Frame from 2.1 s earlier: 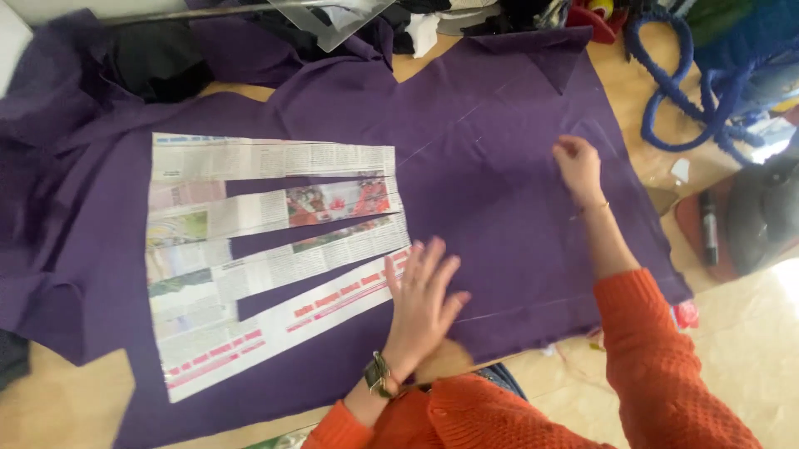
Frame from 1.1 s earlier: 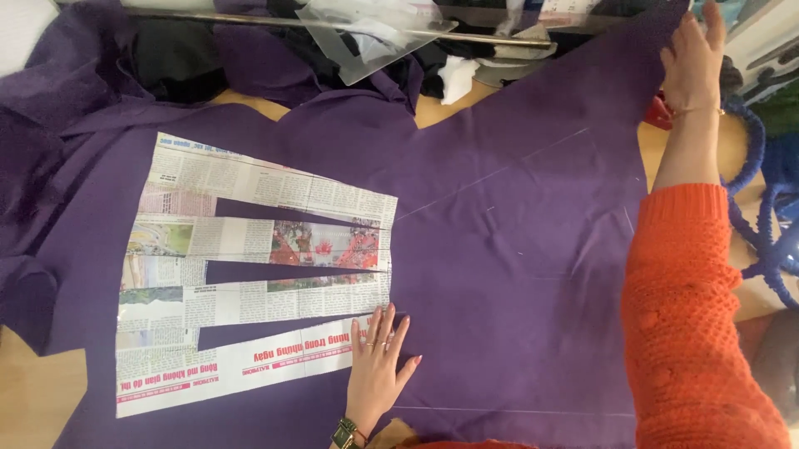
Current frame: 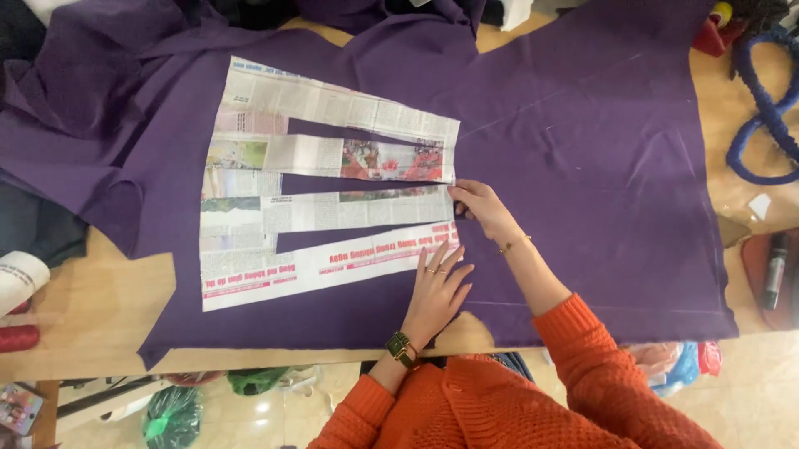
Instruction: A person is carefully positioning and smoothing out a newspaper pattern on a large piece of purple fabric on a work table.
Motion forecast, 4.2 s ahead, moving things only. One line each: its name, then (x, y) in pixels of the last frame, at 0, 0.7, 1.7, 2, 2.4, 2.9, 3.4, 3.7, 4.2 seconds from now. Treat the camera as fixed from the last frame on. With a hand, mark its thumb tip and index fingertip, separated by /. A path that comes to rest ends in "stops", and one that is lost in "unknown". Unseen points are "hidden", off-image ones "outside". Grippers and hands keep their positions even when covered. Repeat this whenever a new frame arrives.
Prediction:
newspaper sewing pattern: (325, 185) (531, 181) (478, 196) (465, 193) stops
left hand: (470, 282)/(472, 266) (467, 295)/(462, 269) (354, 239)/(344, 210) (346, 240)/(331, 212) (345, 240)/(332, 213) stops
right hand: (450, 186)/(456, 181) (664, 177)/(664, 177) (614, 207)/(615, 206) (602, 201)/(615, 193) (602, 206)/(612, 202) (604, 206)/(604, 207) (604, 207)/(601, 205) (625, 210)/(615, 210) (624, 236)/(629, 236)

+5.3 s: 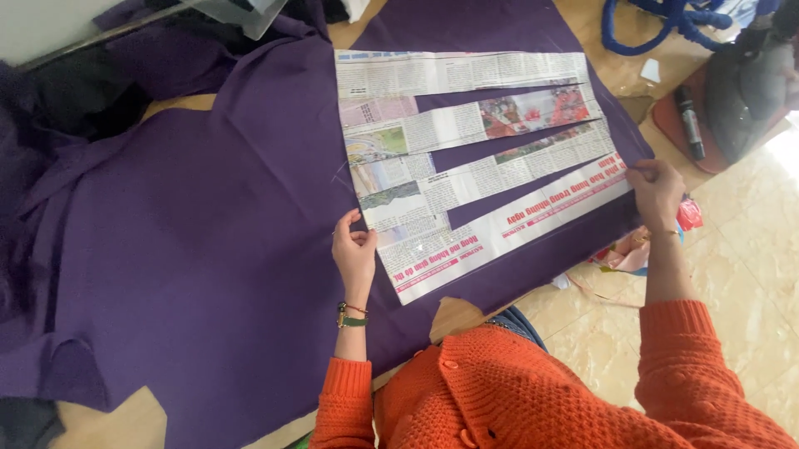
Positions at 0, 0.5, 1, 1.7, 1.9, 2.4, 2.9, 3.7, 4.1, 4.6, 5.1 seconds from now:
newspaper sewing pattern: (477, 157) (478, 159) (476, 158) (471, 162) (471, 160) (658, 83) (728, 76) outside (771, 87) (756, 90) (736, 83)
left hand: (370, 233)/(357, 214) (372, 232)/(359, 217) (373, 234)/(357, 216) (371, 236)/(357, 218) (373, 235)/(358, 214) (548, 190)/(532, 162) (785, 64)/(773, 34) (688, 41)/outside (646, 77)/(619, 56) (608, 83)/(592, 84) (594, 70)/(584, 73)
right hand: (630, 172)/(634, 164) (632, 169)/(635, 165) (631, 163)/(639, 157) (606, 112)/(609, 111) (609, 111)/(615, 111) outside unknown

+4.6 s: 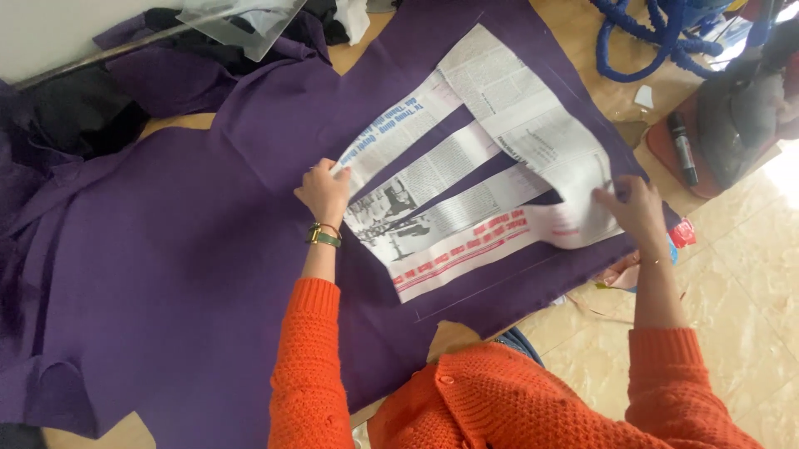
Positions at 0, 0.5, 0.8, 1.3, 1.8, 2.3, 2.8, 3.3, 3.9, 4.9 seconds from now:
newspaper sewing pattern: (481, 172) (460, 167) (465, 154) (467, 138) (474, 139) (471, 140) (477, 141) (473, 142) (464, 148) (457, 129)
left hand: (350, 171)/(339, 171) (324, 163)/(322, 164) (330, 156)/(328, 155) (330, 137)/(326, 134) (362, 156)/(334, 133) (390, 189)/(358, 164) (393, 187)/(364, 165) (396, 190)/(369, 166) (399, 183)/(371, 161) (382, 186)/(352, 165)
right hand: (593, 188)/(618, 176) (586, 171)/(595, 175) (598, 146)/(604, 148) (596, 136)/(601, 140) (607, 145)/(617, 144) (604, 160)/(612, 149) (617, 158)/(621, 150) (542, 97)/(552, 82) (523, 56)/(537, 47) (538, 28)/(542, 17)

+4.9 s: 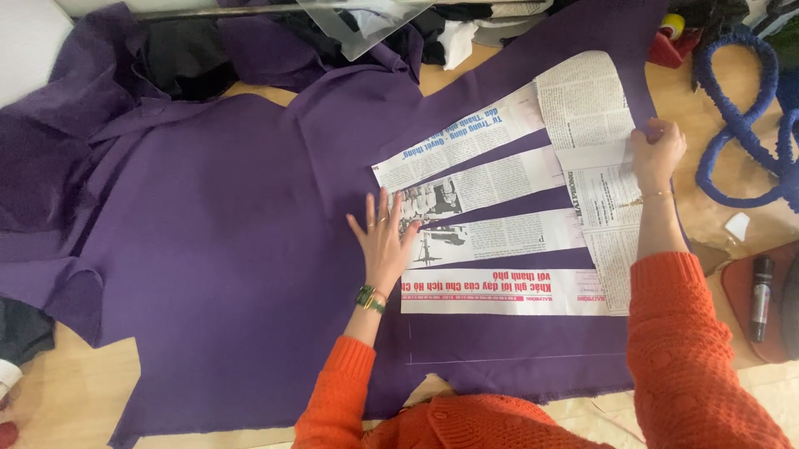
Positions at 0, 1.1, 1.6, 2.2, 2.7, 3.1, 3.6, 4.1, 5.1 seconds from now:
newspaper sewing pattern: (514, 202) (515, 233) (515, 233) (519, 227) stops
large purple fabric: (325, 224) (306, 264) (329, 250) (327, 244) stops
left hand: (418, 227)/(398, 196) (316, 331)/(290, 307) (326, 328)/(308, 313) (400, 318)/(387, 322) (391, 316)/(384, 323) (390, 319)/(384, 322) (389, 320)/(384, 323) (396, 318)/(380, 303) (398, 322)/(377, 294)
right hand: (637, 137)/(645, 128) (623, 366)/(641, 352) (641, 351)/(667, 344) (651, 315)/(680, 314) (666, 312)/(682, 311) (666, 310)/(683, 307) (665, 312)/(680, 307) (651, 307)/(670, 299) (606, 300)/(632, 280)

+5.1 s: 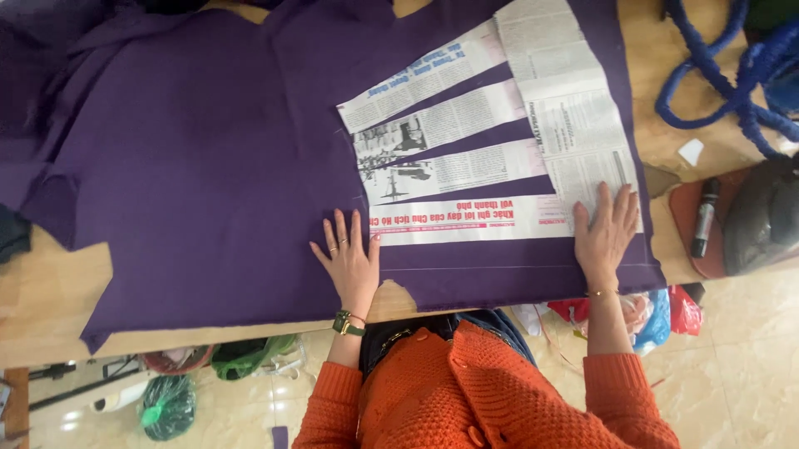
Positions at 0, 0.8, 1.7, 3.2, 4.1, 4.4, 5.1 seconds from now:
left hand: (378, 237)/(357, 212) (378, 238)/(358, 212) (378, 242)/(357, 219) (466, 290)/(449, 265) (464, 295)/(446, 265) (476, 304)/(475, 271) (468, 300)/(478, 279)
right hand: (578, 205)/(604, 184) (580, 204)/(604, 188) (630, 198)/(652, 182) (531, 171)/(544, 147) (485, 183)/(493, 163) (455, 213)/(459, 189) (450, 227)/(452, 207)

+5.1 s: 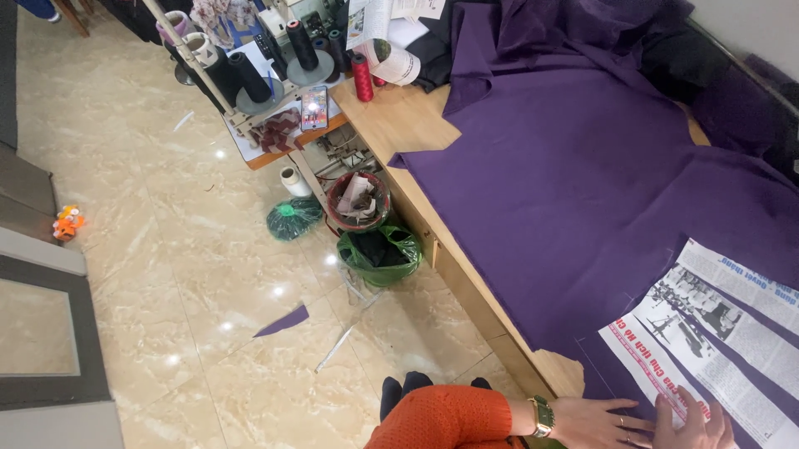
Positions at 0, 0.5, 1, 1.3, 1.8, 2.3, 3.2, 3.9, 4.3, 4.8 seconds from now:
right hand: (661, 397)/(682, 389) (675, 394)/(695, 385) (714, 423)/(731, 408) (733, 434)/(748, 416) (746, 440)/(759, 423) (745, 439)/(757, 421) outside outside outside outside

